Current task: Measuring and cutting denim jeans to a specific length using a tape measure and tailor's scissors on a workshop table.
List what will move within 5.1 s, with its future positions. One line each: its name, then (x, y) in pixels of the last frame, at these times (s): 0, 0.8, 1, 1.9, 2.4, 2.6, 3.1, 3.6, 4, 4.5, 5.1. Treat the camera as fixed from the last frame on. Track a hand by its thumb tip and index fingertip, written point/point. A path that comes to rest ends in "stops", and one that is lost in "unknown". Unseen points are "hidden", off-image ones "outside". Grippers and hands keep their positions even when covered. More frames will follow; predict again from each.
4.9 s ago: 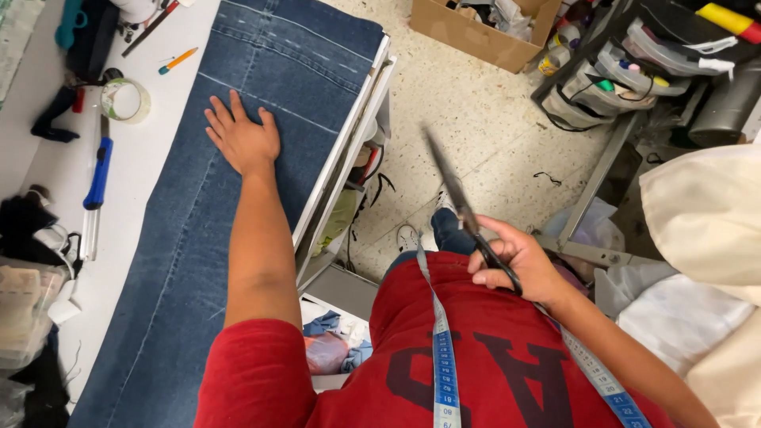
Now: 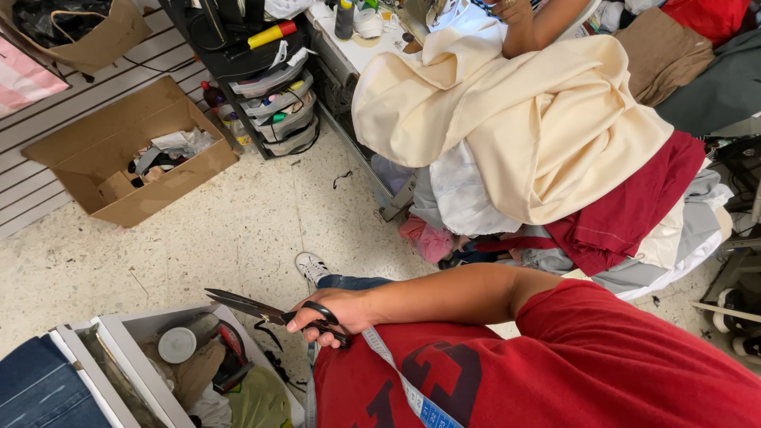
black-handled tailor's scissors: (285, 317) (285, 322) (284, 323) (360, 264) (388, 263) (397, 263) (417, 262) (378, 267) (333, 272) (110, 362) (165, 403)
right hand: (289, 331)/(295, 323) (289, 335)/(299, 327) (288, 337)/(300, 328) (379, 275)/(369, 260) (436, 263)/(434, 259) (433, 269)/(431, 264) (421, 272)/(419, 262) (423, 282)/(422, 272) (362, 295)/(336, 269) (177, 359)/(132, 352) (224, 391)/(179, 394)

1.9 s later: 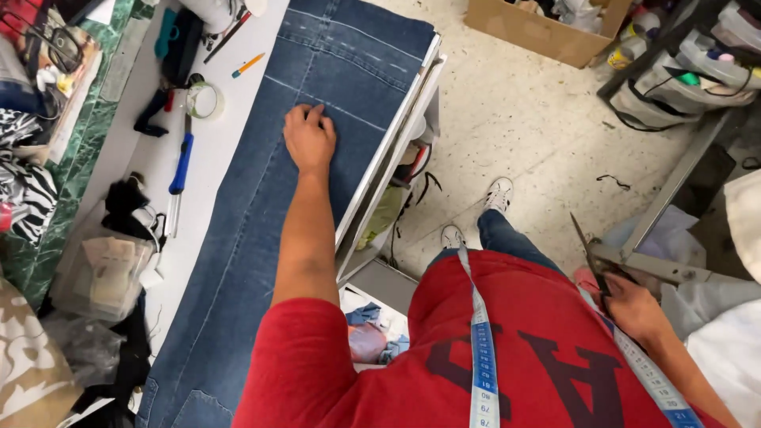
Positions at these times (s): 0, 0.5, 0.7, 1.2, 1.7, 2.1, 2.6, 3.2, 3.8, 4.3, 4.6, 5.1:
black-handled tailor's scissors: (592, 264) (594, 290) (595, 298) (597, 317) (586, 280) (575, 241) (440, 98) (425, 159) (508, 224) (559, 264) (584, 284) hidden
left hand: (320, 118)/(321, 107) (325, 123)/(320, 108) (325, 126)/(319, 104) (340, 128)/(319, 104) (342, 128)/(319, 105) (344, 129)/(321, 106) (344, 132)/(323, 110) (342, 130)/(321, 108) (339, 127)/(319, 106) (333, 126)/(313, 105) stops
right hand: (595, 291)/(599, 271) (605, 340)/(606, 335) (596, 338)/(598, 333) (588, 326)/(594, 319) (574, 330)/(582, 325) (566, 281)/(578, 242) (458, 147)/(450, 108) (449, 199)/(433, 165) (570, 299)/(567, 294) (554, 305)/(557, 296) (569, 301)/(573, 291) (573, 310)/(572, 306)

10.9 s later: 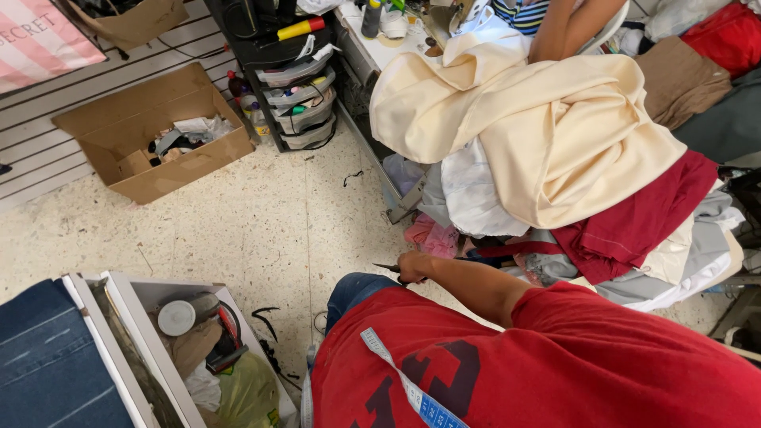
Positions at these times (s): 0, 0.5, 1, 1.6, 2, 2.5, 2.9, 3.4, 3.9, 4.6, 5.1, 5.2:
black-handled tailor's scissors: (402, 271) (176, 364) (179, 355) (173, 339) (214, 344) outside outside outside stops
blue and white tape measure: (410, 390) (410, 390) (410, 390) (410, 390) (410, 390) (355, 405) (300, 225) (159, 287) outside outside outside outside
left hand: (74, 352)/(31, 345) (74, 417)/outside (70, 421)/outside (72, 424)/outside outside outside (347, 413)/(365, 394) (131, 396)/(121, 409) outside outside outside outside
right hand: (403, 280)/(410, 282) (244, 351)/(197, 346) (247, 346)/(206, 343) (241, 332)/(200, 326) (277, 338)/(241, 323) (94, 403)/outside outside (118, 419)/(126, 408) outside outside outside outside

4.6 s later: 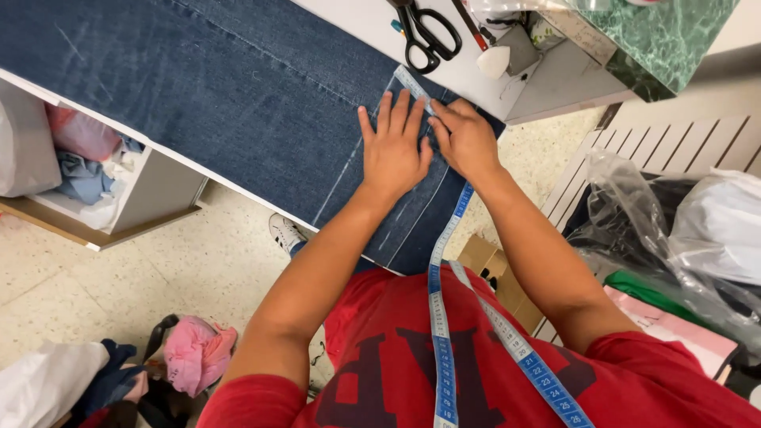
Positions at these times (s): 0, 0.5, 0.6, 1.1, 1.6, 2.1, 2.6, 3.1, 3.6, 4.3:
black-handled tailor's scissors: (414, 21) (414, 21) (414, 21) (414, 21) (415, 37) (423, 17) (445, 21) stops
blue and white tape measure: (457, 214) (460, 202) (460, 201) (462, 201) (446, 220) (436, 221) (424, 230) (411, 230) (422, 221) (418, 238)
white tailor's chalk: (493, 62) (493, 62) (493, 62) (460, 75) (426, 89) (421, 51) (423, 77) (430, 68) (430, 94) (431, 131)
left hand: (425, 140)/(422, 100) (437, 134)/(423, 93) (437, 135)/(422, 93) (436, 137)/(423, 94) (436, 140)/(421, 106) (437, 141)/(424, 95) (434, 143)/(419, 97) (435, 144)/(419, 97) (434, 143)/(422, 95) (400, 218)/(389, 181)
right hand: (433, 121)/(430, 102) (446, 112)/(435, 100) (444, 111)/(434, 100) (474, 56)/(481, 44) (425, 77)/(434, 53) (416, 36)/(414, 1) (416, 67)/(422, 61) (424, 60)/(429, 56) (422, 95)/(435, 90) (415, 139)/(421, 136)

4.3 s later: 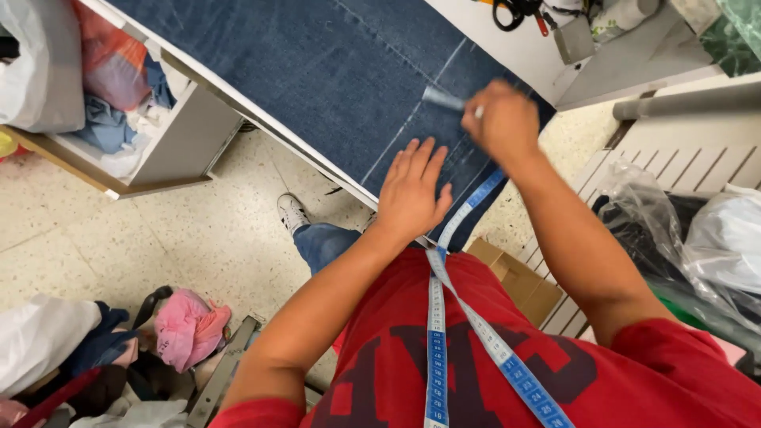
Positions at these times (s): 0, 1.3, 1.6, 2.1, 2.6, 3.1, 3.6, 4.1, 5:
blue and white tape measure: (470, 204) (424, 250) (401, 249) (383, 251) (389, 247) (395, 244) (378, 251) (374, 250) (360, 266)
white tailor's chalk: (478, 112) (432, 126) (431, 129) (428, 125) (447, 125) (437, 149) (426, 175) (414, 203) (386, 180)
left hand: (448, 187)/(444, 148) (429, 190)/(424, 145) (426, 195)/(420, 152) (426, 185)/(420, 135) (426, 190)/(428, 139) (390, 215)/(395, 170) (379, 228)/(386, 189) (377, 226)/(385, 189) (370, 229)/(380, 201)
right hand: (465, 115)/(472, 113) (432, 122)/(439, 113) (421, 127)/(438, 119) (424, 121)/(434, 117) (458, 113)/(456, 116) (418, 170)/(430, 159) (394, 195)/(399, 182) (401, 204)/(409, 182) (385, 183)/(397, 178)

